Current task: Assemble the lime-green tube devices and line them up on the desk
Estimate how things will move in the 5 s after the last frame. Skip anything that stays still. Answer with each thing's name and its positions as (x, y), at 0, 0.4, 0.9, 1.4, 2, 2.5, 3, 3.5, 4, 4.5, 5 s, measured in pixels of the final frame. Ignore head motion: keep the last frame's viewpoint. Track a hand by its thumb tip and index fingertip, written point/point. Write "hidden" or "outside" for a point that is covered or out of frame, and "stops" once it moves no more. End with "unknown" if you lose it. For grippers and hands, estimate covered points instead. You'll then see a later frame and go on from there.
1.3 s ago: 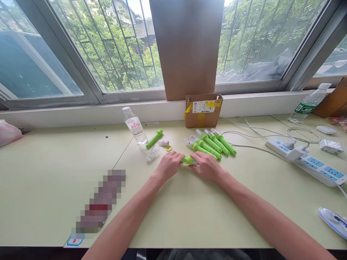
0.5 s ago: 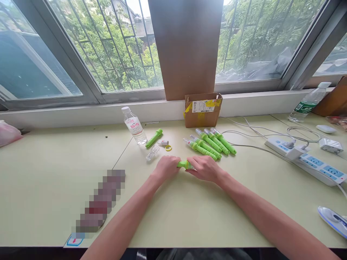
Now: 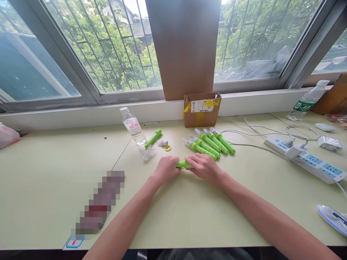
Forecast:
left hand: (176, 166)/(175, 168) (174, 163)/(175, 165) (177, 165)/(175, 168) (177, 161)/(176, 163) (174, 162)/(175, 164) (178, 167)/(176, 171) (176, 163)/(177, 163) (177, 166)/(178, 167) (181, 167)/(180, 169) (185, 170)/(183, 173) (183, 166)/(183, 168)
right hand: (187, 168)/(187, 162) (186, 170)/(193, 171) (186, 170)/(189, 163) (188, 165)/(188, 160) (187, 168)/(190, 163) (188, 169)/(188, 162) (189, 167)/(192, 164) (188, 172)/(193, 168) (198, 158)/(193, 161) (197, 158)/(193, 160) (202, 160)/(198, 163)

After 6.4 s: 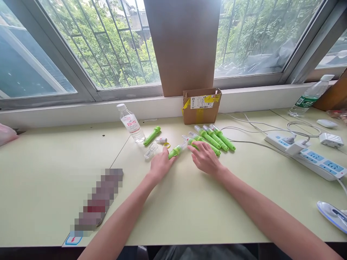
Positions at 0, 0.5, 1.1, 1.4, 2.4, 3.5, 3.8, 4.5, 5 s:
lime-green tube with clear cap: (174, 152) (188, 145) stops
lime-green tube: (152, 136) (152, 136) (152, 136) (152, 136) (147, 133) (185, 153) stops
left hand: (176, 156)/(169, 154) (187, 160)/(188, 152) (156, 141)/(152, 139) (157, 144)/(153, 142) (145, 138)/(148, 135) (183, 167)/(176, 174) (178, 155)/(176, 163) (176, 152)/(174, 151) (172, 152)/(170, 152)
right hand: (195, 154)/(189, 148) (191, 158)/(186, 155) (191, 160)/(189, 160) (191, 160)/(189, 160) (191, 160)/(188, 160) (188, 160)/(186, 151) stops

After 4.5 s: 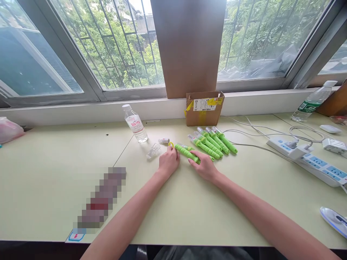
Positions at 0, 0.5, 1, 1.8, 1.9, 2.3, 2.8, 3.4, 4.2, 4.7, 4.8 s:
small yellow ring: (171, 145) (171, 146) (171, 148) (188, 156) (188, 155) (192, 153) (196, 150) stops
left hand: (178, 153)/(176, 152) (174, 153)/(172, 153) (171, 150)/(174, 146) (192, 159)/(187, 152) (192, 158)/(187, 152) (184, 162)/(187, 154) (178, 160)/(180, 158) (177, 159)/(177, 159) (178, 160)/(178, 159) (186, 158)/(180, 156) (188, 158)/(180, 157)
right hand: (190, 160)/(188, 152) (190, 160)/(188, 152) (190, 160)/(189, 151) (191, 162)/(188, 157) (190, 163)/(188, 157) (191, 157)/(191, 158) (195, 151)/(196, 154) (195, 151)/(192, 151) (195, 151)/(193, 148) stops

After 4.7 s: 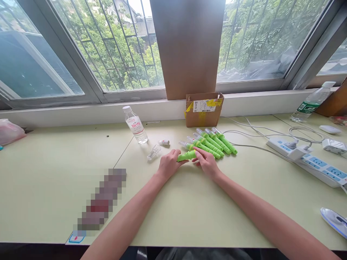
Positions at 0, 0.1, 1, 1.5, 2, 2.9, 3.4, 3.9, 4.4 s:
left hand: (187, 159)/(180, 157) (188, 159)/(180, 158) (189, 159)/(181, 164) stops
right hand: (196, 152)/(192, 148) (197, 150)/(192, 148) (192, 156)/(192, 145) (196, 153)/(195, 146) (198, 153)/(194, 147) (193, 158)/(191, 149) (192, 157)/(197, 153) (193, 158)/(193, 149) (193, 157)/(193, 147)

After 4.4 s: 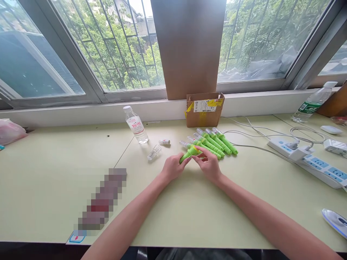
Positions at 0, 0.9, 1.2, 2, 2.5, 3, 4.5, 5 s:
left hand: (189, 159)/(181, 164) (190, 158)/(182, 165) (190, 157)/(189, 165) (192, 161)/(189, 160) (191, 160)/(191, 163) (191, 161)/(189, 161) (190, 158)/(190, 164) (188, 156)/(190, 164)
right hand: (193, 157)/(194, 147) (193, 156)/(195, 152) (193, 156)/(196, 152) (193, 157)/(197, 153) (193, 157)/(199, 155) stops

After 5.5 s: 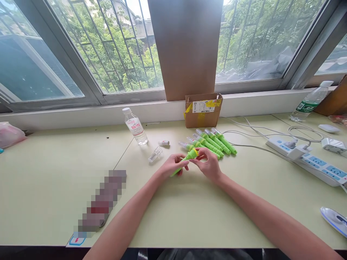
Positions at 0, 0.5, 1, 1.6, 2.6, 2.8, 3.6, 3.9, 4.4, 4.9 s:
lime-green tube: (184, 161) (187, 155) stops
left hand: (189, 161)/(189, 163) (188, 160)/(183, 160) (187, 158)/(183, 163) (185, 155)/(184, 159) (189, 159)/(182, 160) (188, 158)/(183, 162) (185, 154)/(183, 163) (187, 156)/(183, 158) stops
right hand: (191, 160)/(198, 157) (194, 155)/(203, 153) (194, 156)/(202, 153) (195, 156)/(203, 153) (197, 155)/(203, 153) (196, 155)/(203, 152) (195, 155)/(202, 152) stops

